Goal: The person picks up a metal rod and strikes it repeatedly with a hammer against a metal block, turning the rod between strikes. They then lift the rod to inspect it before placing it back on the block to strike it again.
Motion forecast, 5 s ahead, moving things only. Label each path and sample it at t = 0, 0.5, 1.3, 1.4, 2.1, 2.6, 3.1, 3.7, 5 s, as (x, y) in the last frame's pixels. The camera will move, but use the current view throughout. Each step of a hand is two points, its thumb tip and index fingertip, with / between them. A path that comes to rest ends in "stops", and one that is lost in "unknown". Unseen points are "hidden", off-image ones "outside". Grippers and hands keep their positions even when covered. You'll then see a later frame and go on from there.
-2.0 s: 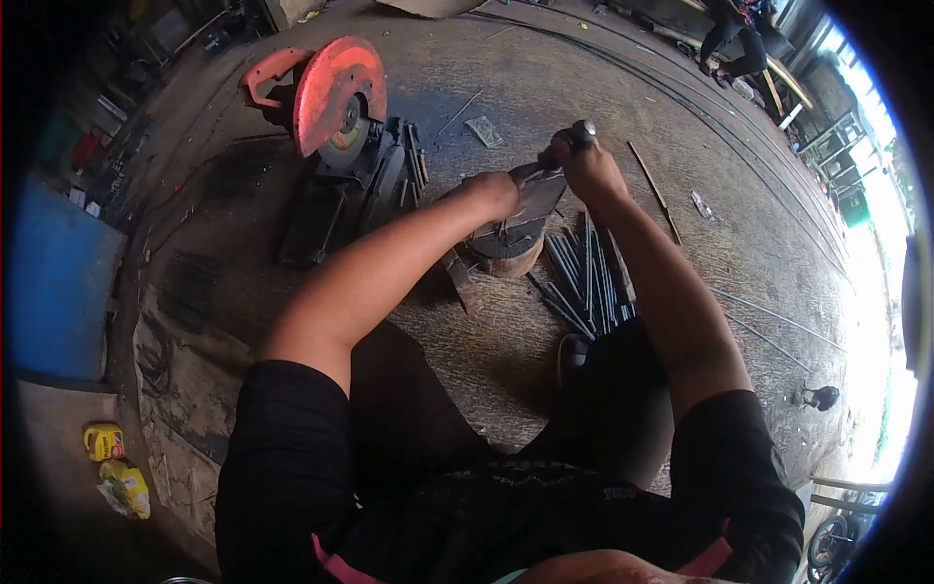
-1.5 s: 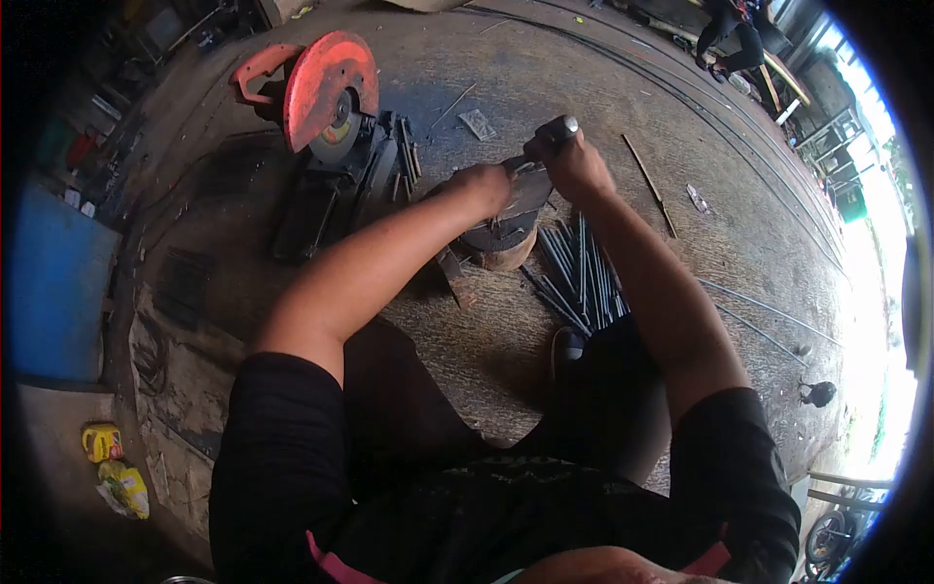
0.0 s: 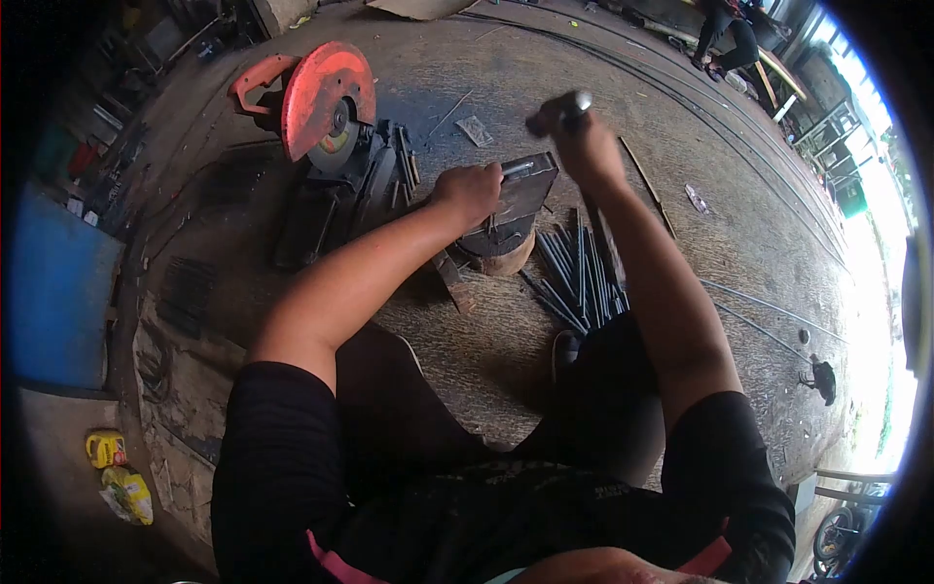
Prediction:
steel hammer with wooden handle: (565, 114) (553, 128) (568, 143) (567, 144) (598, 71) (568, 108) (541, 131) (542, 137) (556, 127)
left hand: (500, 181)/(487, 177) (497, 180)/(486, 179) (497, 181)/(484, 179) (495, 180)/(481, 179) (499, 189)/(491, 182) (492, 187)/(485, 178) (489, 189)/(484, 180) (490, 186)/(484, 181) (513, 177)/(491, 201)
right hand: (543, 121)/(562, 112) (537, 141)/(550, 132) (553, 151)/(571, 145) (552, 151)/(572, 146) (580, 71)/(586, 68) (549, 116)/(565, 108) (529, 144)/(558, 138) (530, 154)/(562, 143) (538, 130)/(558, 128)

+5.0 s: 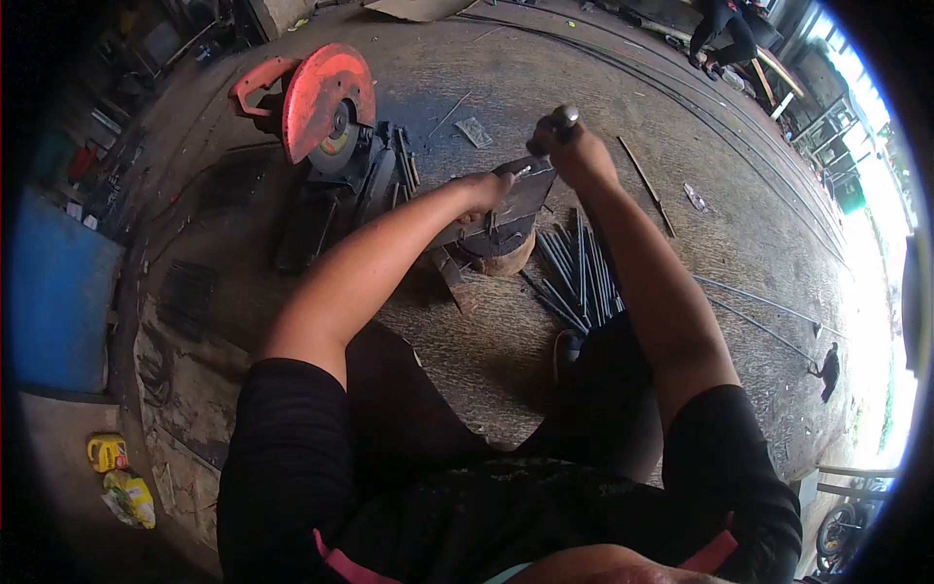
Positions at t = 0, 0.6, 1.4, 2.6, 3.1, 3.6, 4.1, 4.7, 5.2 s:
steel hammer with wooden handle: (556, 127) (543, 132) (562, 96) (580, 84) (547, 124) (546, 138) (543, 145) (544, 141) (609, 68)
left hand: (514, 178)/(492, 202) (517, 175)/(500, 201) (508, 178)/(498, 192) (503, 172)/(489, 196) (504, 177)/(484, 195) (508, 174)/(496, 176) (508, 176)/(497, 181) (508, 183)/(497, 182) (505, 168)/(494, 193)
right hand: (538, 130)/(558, 128) (525, 144)/(548, 138) (545, 106)/(562, 105) (563, 86)/(576, 85) (532, 130)/(558, 131) (533, 145)/(545, 143) (530, 159)/(538, 141) (536, 143)/(559, 137) (580, 70)/(587, 72)

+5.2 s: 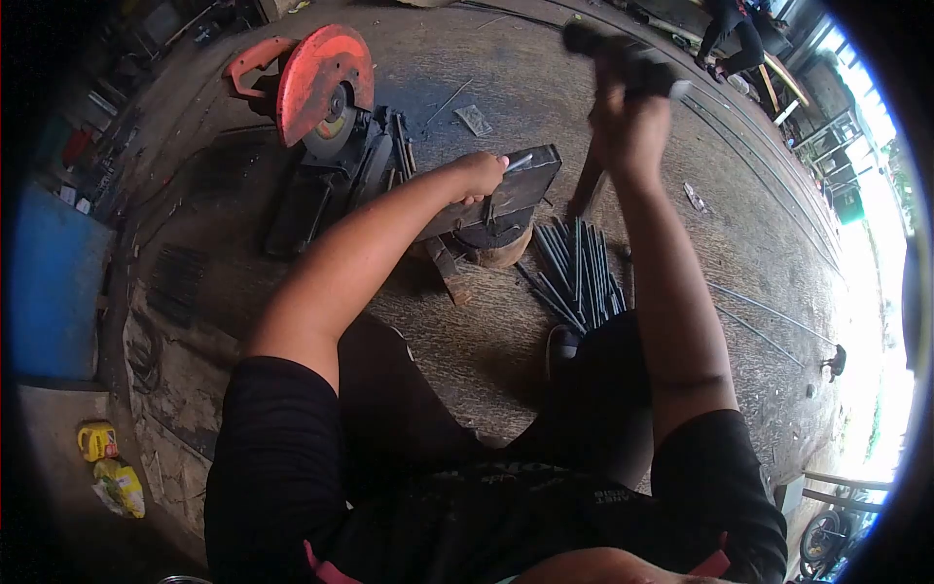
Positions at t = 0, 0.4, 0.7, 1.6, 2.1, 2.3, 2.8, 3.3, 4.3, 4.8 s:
steel hammer with wooden handle: (626, 63) (599, 79) (553, 138) (598, 73) (577, 117) (644, 64) (603, 89) (590, 128) (547, 132) (573, 143)
right hand: (596, 63)/(602, 65) (572, 85)/(592, 72) (531, 145)/(559, 131) (575, 73)/(589, 74) (552, 120)/(572, 121) (616, 56)/(620, 66) (581, 89)/(595, 91) (561, 131)/(576, 131) (535, 134)/(558, 127) (548, 151)/(565, 154)

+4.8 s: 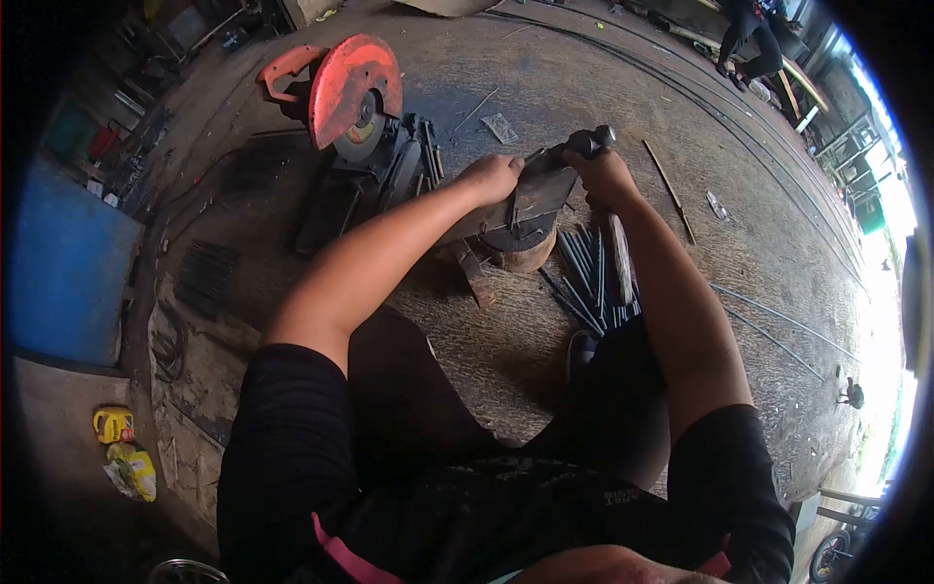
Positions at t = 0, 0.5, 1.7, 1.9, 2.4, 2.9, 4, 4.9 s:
steel hammer with wooden handle: (585, 145) (563, 226) (537, 437) stops
short gray metal rod: (528, 159) (494, 197) (492, 162) (505, 165) (493, 190) (496, 202) (503, 204) (497, 169)
left hand: (521, 161)/(508, 174) (518, 136)/(513, 155) (488, 85)/(468, 101) (496, 56)/(492, 76) (418, 34)/(480, 42) (440, 50)/(499, 50) (480, 86)/(500, 76) (430, 128)/(435, 142)
right hand: (567, 156)/(584, 159) (556, 251)/(566, 237) (519, 196)/(512, 194) (512, 232)/(521, 219) (516, 269)/(491, 255) (514, 277)/(482, 264) (519, 248)/(500, 244) (550, 174)/(517, 185)

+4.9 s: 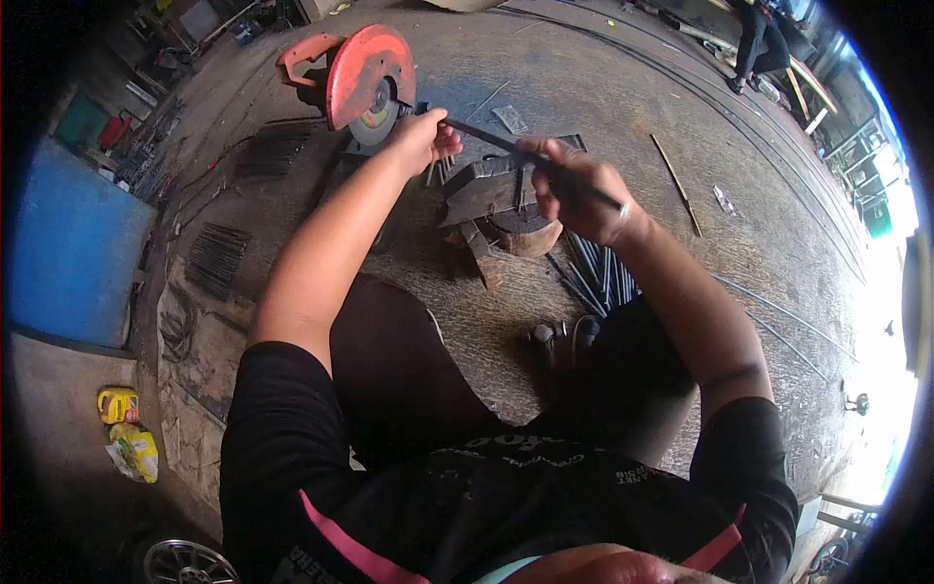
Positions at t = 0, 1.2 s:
left hand: (442, 110)/(446, 122) (464, 42)/(479, 50)
right hand: (551, 144)/(522, 156) (510, 221)/(502, 223)

